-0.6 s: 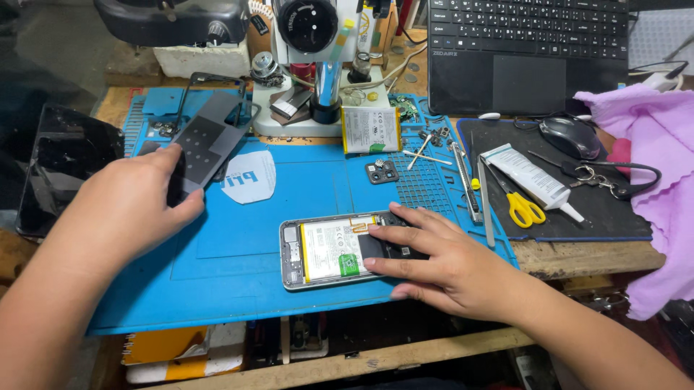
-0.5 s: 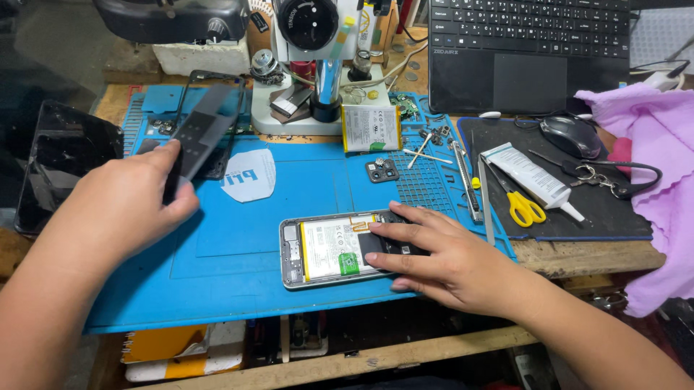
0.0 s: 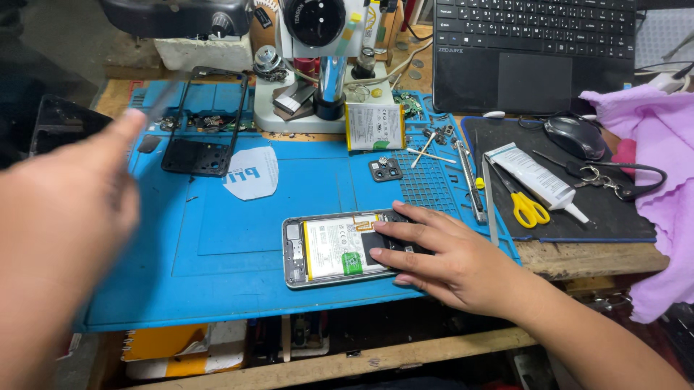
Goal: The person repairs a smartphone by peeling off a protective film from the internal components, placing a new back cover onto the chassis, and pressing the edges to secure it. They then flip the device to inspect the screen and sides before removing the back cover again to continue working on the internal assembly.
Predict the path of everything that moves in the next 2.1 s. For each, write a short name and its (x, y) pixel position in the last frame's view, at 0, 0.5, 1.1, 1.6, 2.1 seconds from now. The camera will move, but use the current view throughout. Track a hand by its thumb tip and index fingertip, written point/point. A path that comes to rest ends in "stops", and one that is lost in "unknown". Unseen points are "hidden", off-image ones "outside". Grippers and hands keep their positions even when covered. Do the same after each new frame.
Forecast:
gray phone back cover: (156, 108) (266, 194) stops
black phone midframe: (206, 121) (209, 122) (218, 109) (205, 114) (201, 149)
left hand: (123, 178)/(135, 122) (244, 197)/(223, 182) (199, 144)/(196, 119) (192, 159)/(186, 126) (202, 214)/(189, 162)
right hand: (400, 285)/(375, 255) (401, 284)/(376, 256) (401, 283)/(377, 254) (401, 280)/(377, 251) outside/(510, 386)

